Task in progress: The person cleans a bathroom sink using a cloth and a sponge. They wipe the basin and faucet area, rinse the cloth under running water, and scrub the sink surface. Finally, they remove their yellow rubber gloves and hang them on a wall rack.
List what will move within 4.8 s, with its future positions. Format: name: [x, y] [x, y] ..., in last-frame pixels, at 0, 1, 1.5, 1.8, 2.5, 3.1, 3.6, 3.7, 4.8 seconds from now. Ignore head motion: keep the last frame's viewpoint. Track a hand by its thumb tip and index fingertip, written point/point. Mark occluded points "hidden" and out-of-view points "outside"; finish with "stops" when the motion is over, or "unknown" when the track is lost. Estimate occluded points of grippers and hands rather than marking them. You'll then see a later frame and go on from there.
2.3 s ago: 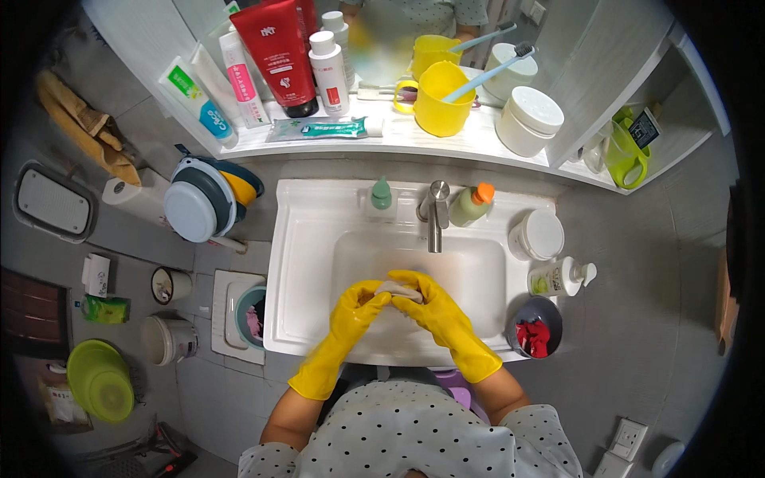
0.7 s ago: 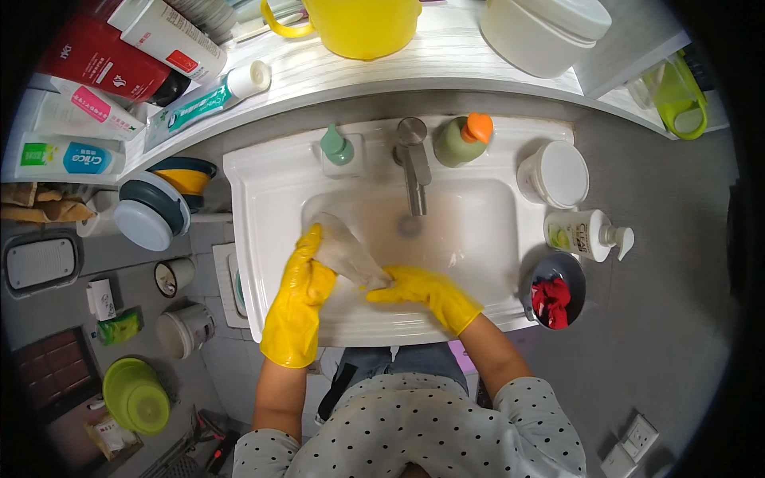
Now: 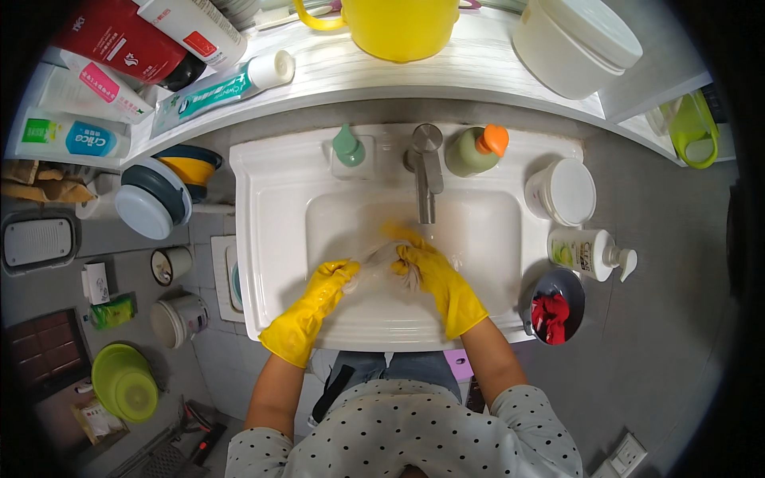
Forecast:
small beige cloth: [380, 263] [384, 271] [384, 284] [381, 286] [394, 263] [404, 246] [418, 247] [412, 253] [416, 245]
left hand: [355, 266]/[359, 270] [362, 260]/[364, 256] [371, 254]/[378, 249] [374, 254]/[380, 250] [379, 261]/[382, 258] [379, 250]/[370, 234] [381, 241]/[390, 241] [385, 239]/[395, 241] [375, 245]/[374, 222]
right hand: [401, 246]/[390, 235] [398, 237]/[390, 235] [365, 254]/[369, 243] [366, 256]/[370, 246] [366, 256]/[369, 244] [433, 247]/[436, 225] [436, 236]/[437, 227] [419, 242]/[421, 229] [461, 225]/[457, 229]

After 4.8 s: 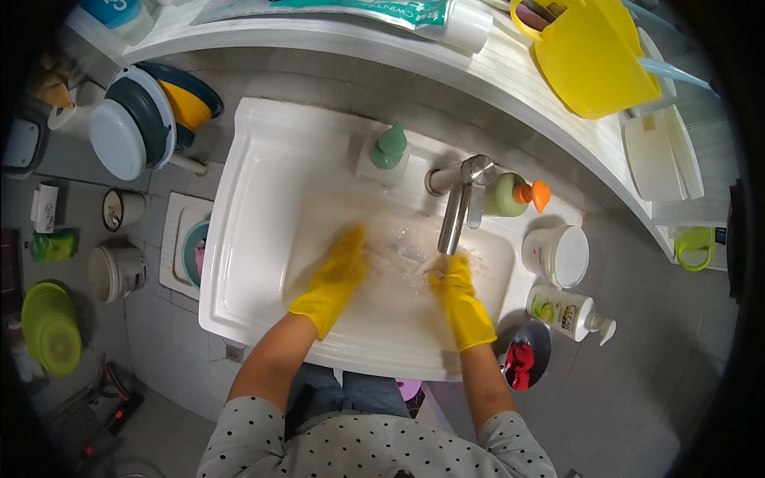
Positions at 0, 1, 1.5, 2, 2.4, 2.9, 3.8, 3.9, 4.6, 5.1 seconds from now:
small beige cloth: [398, 265] [408, 268] [387, 263] [382, 266] [393, 270] [374, 271] [393, 267] [398, 269] [385, 266] [375, 263]
left hand: [361, 254]/[365, 230] [390, 268]/[386, 256] [359, 252]/[361, 242] [349, 252]/[346, 242] [370, 262]/[373, 239] [388, 280]/[386, 256] [363, 254]/[360, 248] [363, 254]/[361, 250] [386, 254]/[391, 257] [355, 257]/[349, 239]
right hand: [444, 256]/[439, 259] [417, 260]/[422, 252] [403, 270]/[415, 250] [412, 277]/[413, 255] [419, 281]/[426, 254] [364, 288]/[362, 260] [422, 280]/[425, 259] [424, 274]/[431, 252] [379, 276]/[383, 253] [395, 276]/[397, 255]

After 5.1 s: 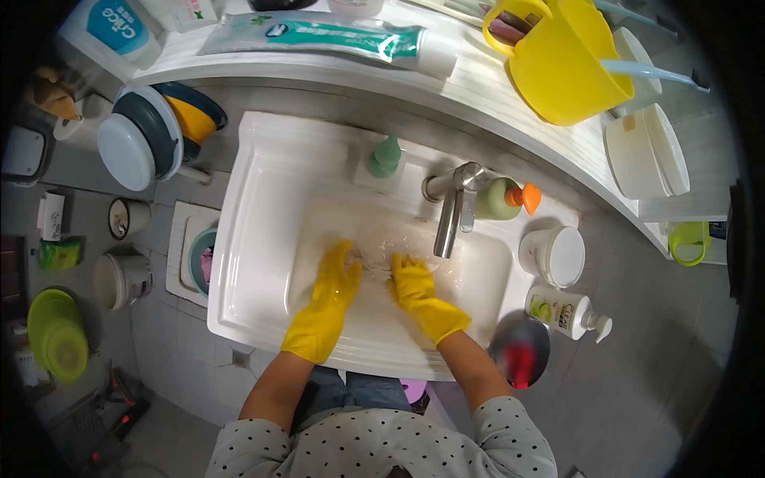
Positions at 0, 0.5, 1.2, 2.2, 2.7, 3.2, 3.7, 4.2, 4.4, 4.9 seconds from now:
small beige cloth: [374, 268] [402, 285] [407, 282] hidden hidden [392, 300] [529, 337] [528, 344] stops
clear soap dispenser with green pump: [382, 163] [382, 163] [382, 163] [382, 163] [382, 163] [382, 163] [382, 163] [382, 163] [382, 163] [354, 238]
left hand: [355, 262]/[349, 246] [383, 298]/[386, 260] [402, 275]/[413, 261] [432, 278]/[426, 268] [349, 253]/[347, 258] [337, 257]/[342, 257] [268, 272]/[277, 266] [328, 267]/[335, 252] [336, 274]/[343, 258] [329, 249]/[342, 234]
right hand: [395, 280]/[396, 259] [410, 290]/[400, 268] [388, 294]/[387, 277] [380, 305]/[380, 312] [354, 288]/[359, 285] [387, 308]/[402, 291] [528, 343]/[542, 332] [427, 330]/[426, 318] [391, 214]/[414, 188] [348, 236]/[353, 221]

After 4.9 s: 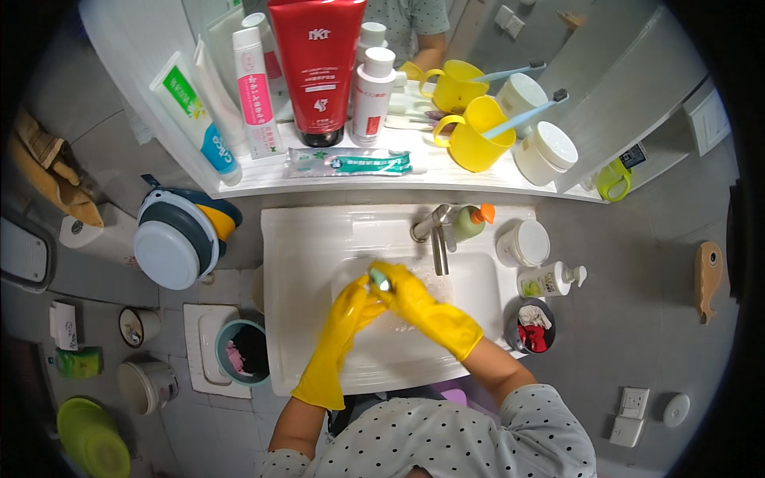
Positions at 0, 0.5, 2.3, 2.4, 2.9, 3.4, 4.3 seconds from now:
clear soap dispenser with green pump: [379, 282] [383, 322] [352, 341] [351, 344] [332, 357] [315, 359] [362, 303]
left hand: [364, 295]/[368, 283] [389, 315]/[393, 315] [360, 334]/[366, 337] [360, 337]/[365, 340] [331, 356]/[351, 358] [309, 357]/[329, 359] [362, 298]/[374, 302]
right hand: [375, 282]/[376, 270] [465, 244]/[451, 250] [375, 224]/[363, 224] [387, 223]/[374, 222] [301, 276]/[288, 259] [437, 276]/[434, 270] [401, 292]/[397, 286]

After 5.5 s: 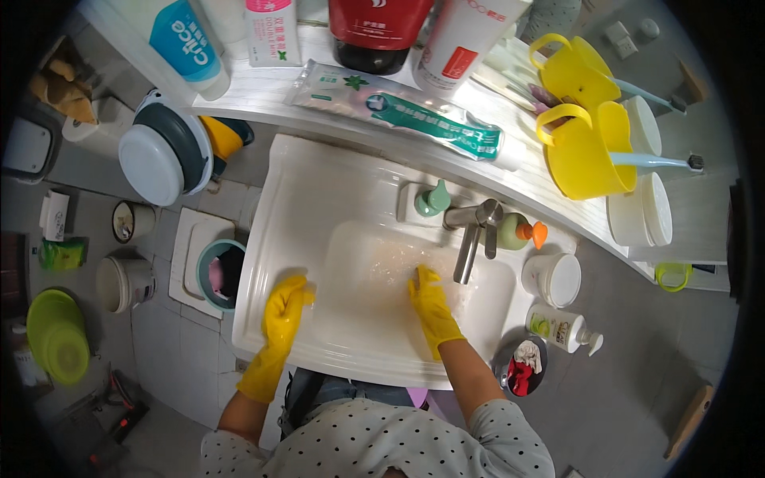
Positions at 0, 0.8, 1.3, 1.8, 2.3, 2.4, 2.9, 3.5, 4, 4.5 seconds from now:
left hand: [300, 292]/[303, 278] [463, 264]/[491, 244] [372, 296]/[384, 274] [292, 321]/[293, 310] [290, 317]/[292, 308] [302, 312]/[302, 300] [365, 316]/[385, 299] [377, 336]/[394, 332] [371, 376]/[394, 368] [377, 339]/[385, 315]
right hand: [421, 277]/[422, 273] [422, 278]/[426, 275] [410, 271]/[415, 267] [422, 275]/[432, 274] [441, 304]/[432, 290] [428, 319]/[429, 301] [415, 310]/[401, 300] [382, 326]/[374, 332] [387, 317]/[385, 315] [380, 295]/[377, 299]

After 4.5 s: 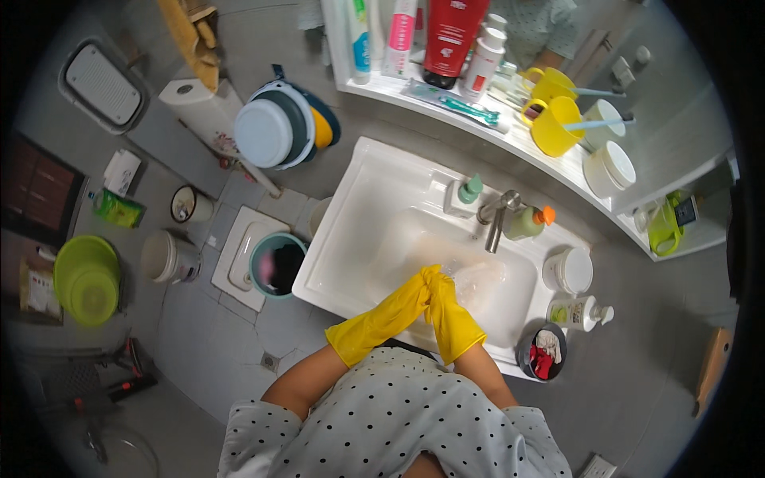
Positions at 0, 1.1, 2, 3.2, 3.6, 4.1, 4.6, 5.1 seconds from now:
left hand: [421, 295]/[429, 279] [371, 300]/[384, 287] [406, 301]/[420, 286] [405, 271]/[417, 268] [388, 247]/[409, 249] [380, 256]/[401, 252] [373, 249]/[388, 245] [315, 254]/[331, 247]
right hand: [424, 273]/[421, 277] [370, 286]/[360, 292] [394, 282]/[383, 281] [416, 270]/[408, 267] [382, 274]/[381, 259] [390, 264]/[375, 265] [371, 272]/[363, 266] [383, 295]/[389, 290]

